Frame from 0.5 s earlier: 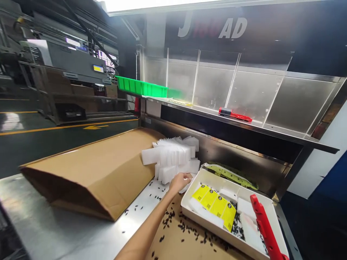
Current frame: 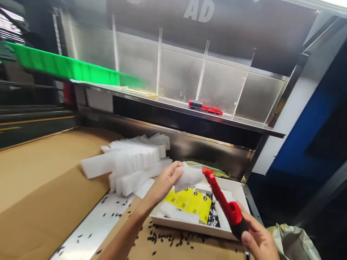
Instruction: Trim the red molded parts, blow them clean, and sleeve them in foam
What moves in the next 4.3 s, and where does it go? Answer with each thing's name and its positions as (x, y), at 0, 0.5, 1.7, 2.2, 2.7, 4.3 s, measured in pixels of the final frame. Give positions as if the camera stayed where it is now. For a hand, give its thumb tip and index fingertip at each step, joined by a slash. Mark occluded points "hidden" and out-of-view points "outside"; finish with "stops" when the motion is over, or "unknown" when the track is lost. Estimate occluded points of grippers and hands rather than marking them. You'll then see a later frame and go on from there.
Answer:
red molded part with black grip: (228, 207) (227, 163) hidden hidden (227, 210) (227, 206)
white foam sleeve: (188, 176) (221, 203) (201, 189) (206, 183) (210, 183) (211, 192)
left hand: (185, 167)/(183, 173) (219, 184)/(223, 183) (199, 183)/(200, 180) (201, 181)/(205, 174) (213, 184)/(212, 180) (215, 193)/(220, 192)
right hand: (245, 230)/(233, 215) (239, 178)/(232, 181) unknown

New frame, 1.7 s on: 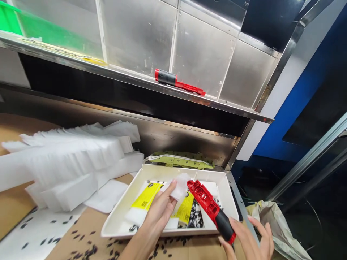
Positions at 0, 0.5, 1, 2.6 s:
white foam sleeve: (180, 189) (186, 182) (190, 182) (193, 192)
left hand: (177, 182)/(179, 178) (179, 180)/(185, 171) (194, 184)/(193, 177) (197, 193)/(203, 188)

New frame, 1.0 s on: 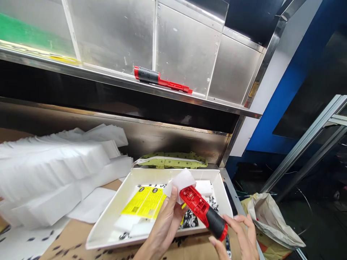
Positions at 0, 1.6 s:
white foam sleeve: (180, 184) (184, 193)
left hand: (183, 185)/(184, 178) (188, 194)/(196, 188)
right hand: (214, 233)/(223, 218) (215, 226)/(220, 213)

